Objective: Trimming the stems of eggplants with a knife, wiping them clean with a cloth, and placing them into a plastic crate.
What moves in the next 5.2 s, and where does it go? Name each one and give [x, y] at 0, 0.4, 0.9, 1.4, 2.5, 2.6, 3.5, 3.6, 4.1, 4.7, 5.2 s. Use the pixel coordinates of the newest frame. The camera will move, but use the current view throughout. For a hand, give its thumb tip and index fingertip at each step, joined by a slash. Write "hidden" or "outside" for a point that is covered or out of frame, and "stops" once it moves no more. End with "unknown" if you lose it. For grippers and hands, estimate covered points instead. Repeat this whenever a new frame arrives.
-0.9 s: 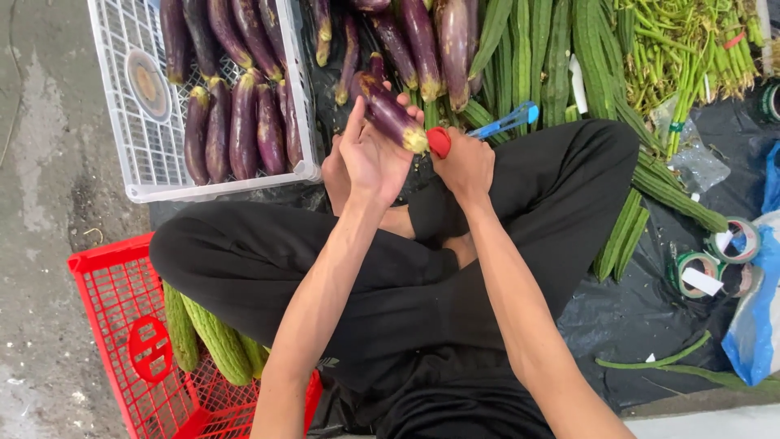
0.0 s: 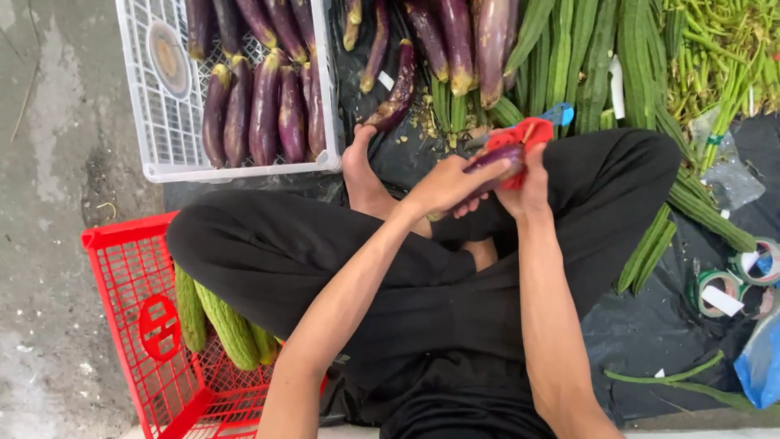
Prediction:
dark purple eggplant: [490, 166] [480, 155] [458, 165] [344, 35] hidden hidden hidden hidden hidden hidden hidden
red cloth: [519, 144] [531, 145] [500, 162] [485, 154] [316, 174] [367, 178] [421, 165] [420, 164] [423, 162] [419, 152] [417, 153]
pale purple eggplant: [491, 49] [491, 49] [491, 49] [491, 49] [491, 49] [491, 49] [491, 49] [491, 49] [475, 85] [471, 173] [457, 178]
left hand: [504, 168]/[482, 199] [488, 154]/[451, 157] [437, 138]/[445, 165] [353, 66]/[325, 32] [244, 87]/[208, 108] [247, 77]/[207, 85] [427, 203]/[419, 190] [426, 201]/[418, 187] [430, 195]/[421, 165] [460, 202]/[450, 166] [451, 208]/[435, 178]
right hand: [552, 146]/[491, 134] [509, 143]/[520, 120] [457, 190]/[500, 142] [512, 135]/[497, 121] [344, 181]/[312, 154] [391, 193]/[365, 158] [453, 124]/[491, 93] [459, 113]/[492, 95] [473, 120]/[495, 121] [521, 166]/[503, 136] [462, 191]/[471, 175]

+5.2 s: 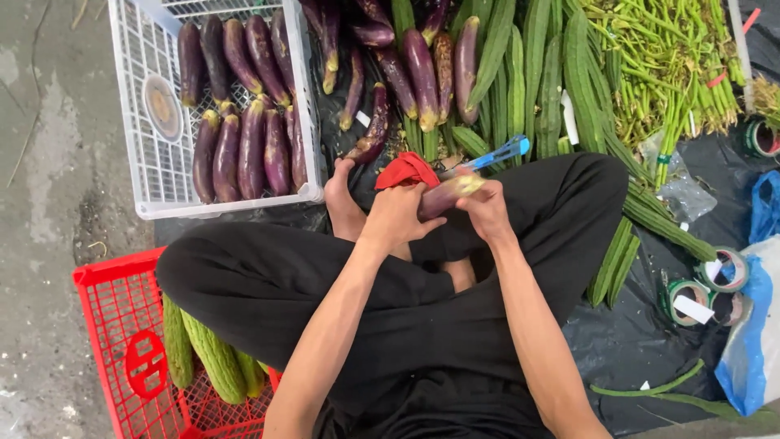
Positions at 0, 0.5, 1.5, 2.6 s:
pale purple eggplant: [446, 195] [419, 199] [406, 201] [449, 197]
left hand: [441, 223]/[425, 196] [437, 207]/[420, 195] [378, 158]/[411, 167] [445, 192]/[438, 203]
right hand: [451, 206]/[458, 191] [434, 193]/[433, 171] [483, 152]/[496, 141] [443, 209]/[450, 185]

